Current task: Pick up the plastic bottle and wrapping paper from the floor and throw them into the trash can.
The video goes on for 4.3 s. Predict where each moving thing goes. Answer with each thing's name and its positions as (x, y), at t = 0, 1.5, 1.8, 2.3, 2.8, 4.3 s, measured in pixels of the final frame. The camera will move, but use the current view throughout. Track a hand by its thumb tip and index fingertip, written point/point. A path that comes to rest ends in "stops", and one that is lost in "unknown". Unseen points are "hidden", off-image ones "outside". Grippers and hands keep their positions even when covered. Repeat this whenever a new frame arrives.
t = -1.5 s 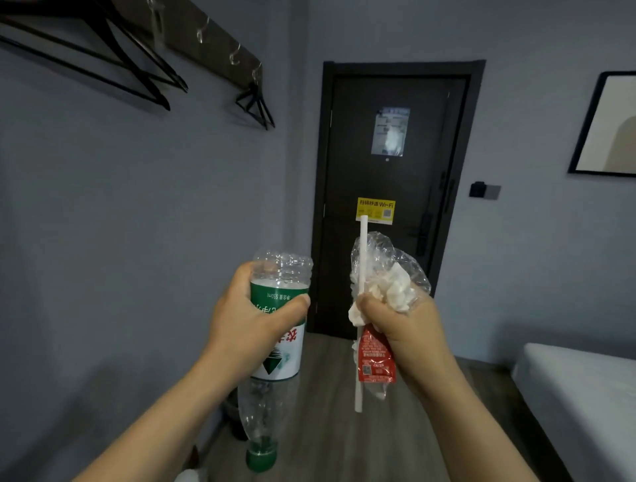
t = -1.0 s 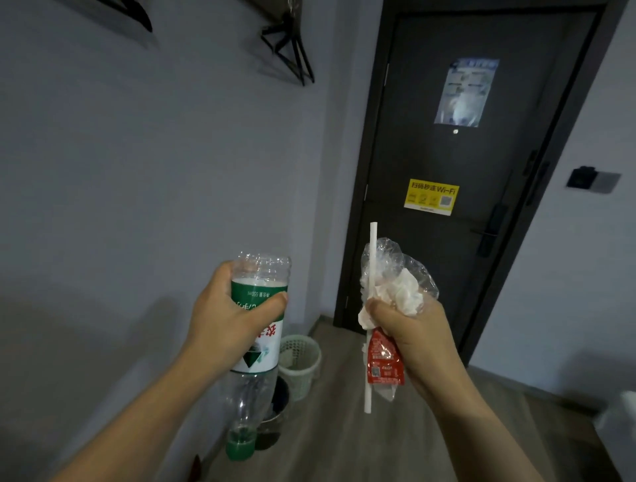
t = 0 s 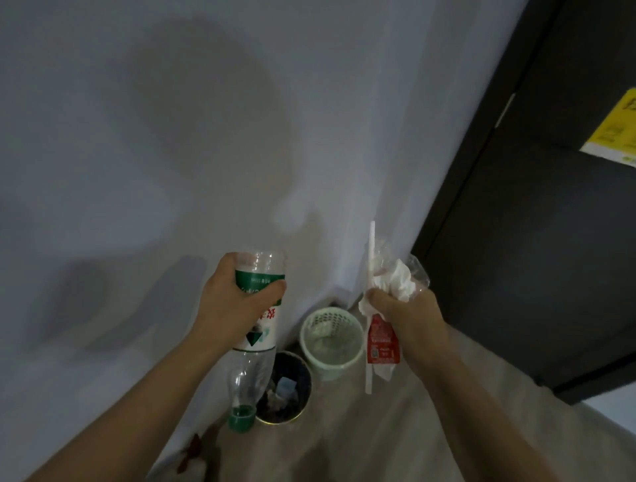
clear plastic bottle with green label and cap: (254, 338) (246, 388) (249, 382) (261, 375) (315, 340) (322, 300)
bunch of red-labelled plastic wrapping, tissue and straw: (390, 308) (295, 398) (290, 391) (286, 387) stops
left hand: (279, 283)/(257, 264) (263, 367)/(249, 359) (265, 362)/(253, 353) (277, 355)/(265, 347) (323, 329)/(308, 325) (301, 307)/(293, 299)
right hand: (368, 293)/(372, 284) (282, 379)/(293, 380) (282, 380)/(292, 374) (300, 381)/(302, 375) (341, 373)/(344, 368) (344, 324)/(344, 313)

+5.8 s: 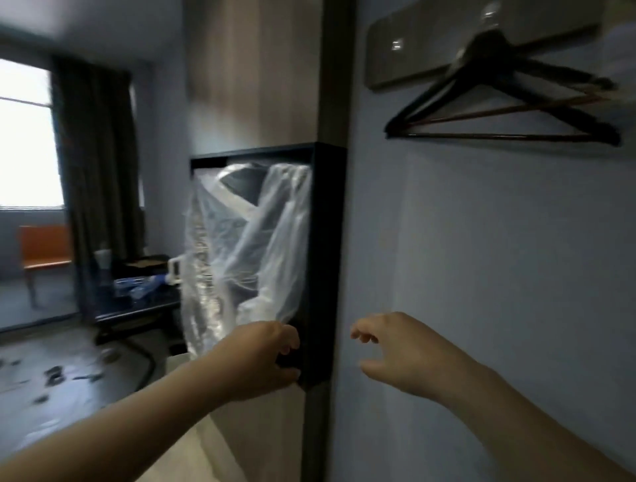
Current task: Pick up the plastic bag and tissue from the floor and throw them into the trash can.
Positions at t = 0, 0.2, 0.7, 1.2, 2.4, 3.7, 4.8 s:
left hand: (300, 369)/(304, 345) (109, 404)/(119, 379) outside outside outside (0, 328)/(1, 332) (55, 407)/(54, 408)
right hand: (358, 355)/(343, 327) (174, 383)/(169, 356) outside outside (27, 331)/(31, 327) (42, 327)/(48, 328) (84, 398)/(87, 396)

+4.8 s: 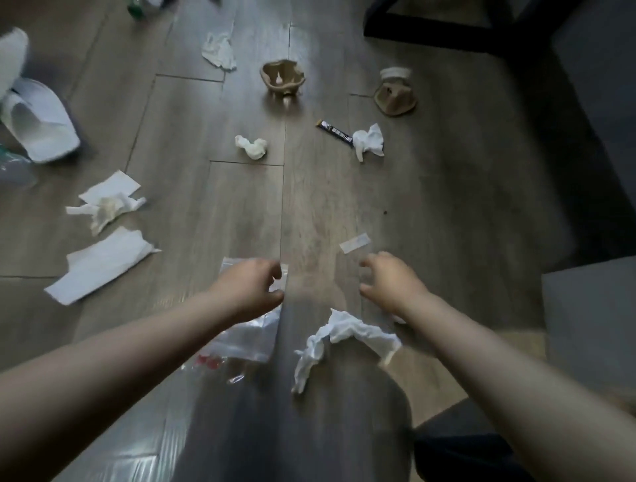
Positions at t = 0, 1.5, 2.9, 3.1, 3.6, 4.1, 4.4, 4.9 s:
long crumpled white tissue: (340, 330) (340, 330) (336, 329) (328, 333) (305, 334) (290, 331) (292, 333) (296, 325)
small white paper strip: (355, 242) (354, 264) hidden hidden hidden hidden hidden hidden
small white tissue scrap: (399, 319) (399, 319) (392, 290) (368, 300) (333, 308) (311, 310) (313, 311) hidden
left hand: (283, 287)/(279, 274) (271, 320)/(263, 285) (256, 332)/(246, 297) (253, 328)/(243, 294) (234, 332)/(225, 298) (223, 338)/(195, 333) (250, 340)/(211, 295) (178, 312)/(157, 275)
right hand: (361, 285)/(363, 265) (365, 277)/(367, 267) (341, 338)/(379, 280) (313, 351)/(356, 290) (285, 361)/(320, 300) (266, 358)/(297, 297) (274, 360)/(298, 298) (282, 346)/(296, 293)

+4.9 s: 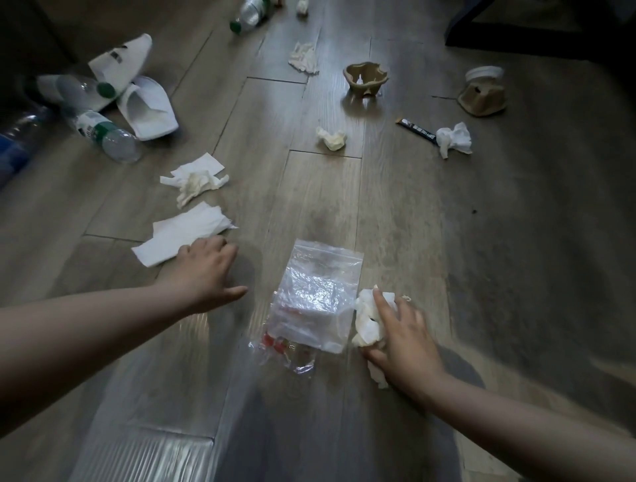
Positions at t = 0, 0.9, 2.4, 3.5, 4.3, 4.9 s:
clear zip plastic bag: (316, 295) (316, 295) (332, 294) (337, 191) hidden hidden
long crumpled white tissue: (371, 321) (371, 321) (383, 311) (446, 245) hidden hidden
flat folded white tissue: (181, 232) (271, 252) (299, 275) (293, 189) hidden hidden
small clear wrapper with red patch: (278, 348) (278, 348) hidden (302, 257) hidden hidden
left hand: (249, 287)/(233, 248) (260, 280)/(253, 260) (321, 336)/(308, 291) (335, 216)/(310, 210) unknown
right hand: (357, 340)/(377, 281) (357, 340)/(377, 284) (363, 330)/(383, 296) (434, 236)/(447, 220) unknown

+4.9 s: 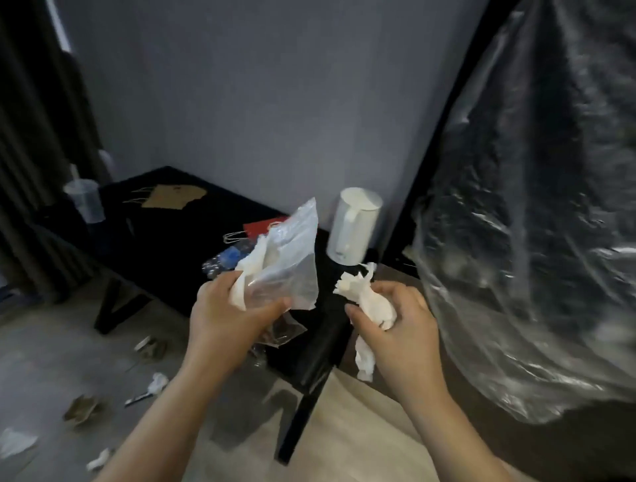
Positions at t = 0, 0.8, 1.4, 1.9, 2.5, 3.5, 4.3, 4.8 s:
clear zip plastic bag: (286, 263) outside outside outside outside outside outside outside
long crumpled white tissue: (369, 308) outside hidden hidden hidden outside outside outside
flat folded white tissue: (248, 270) outside hidden outside outside outside outside outside
small clear wrapper with red patch: (275, 333) outside outside outside outside outside outside hidden
left hand: (292, 297)/(263, 284) outside unknown

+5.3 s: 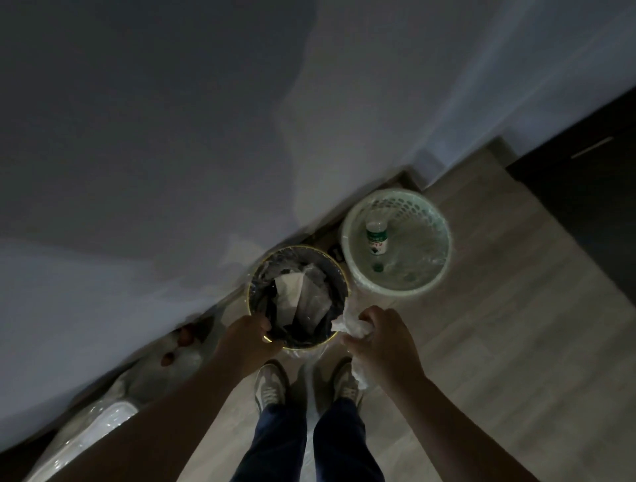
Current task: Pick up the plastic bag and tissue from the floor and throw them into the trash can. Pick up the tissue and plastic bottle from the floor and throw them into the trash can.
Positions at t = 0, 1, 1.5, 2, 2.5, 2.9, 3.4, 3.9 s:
long crumpled white tissue: (353, 330) (295, 294) (295, 294) hidden hidden hidden hidden hidden
left hand: (281, 341)/(269, 328) (153, 400)/(144, 357) unknown
right hand: (342, 334)/(359, 319) (289, 363)/(289, 329) unknown

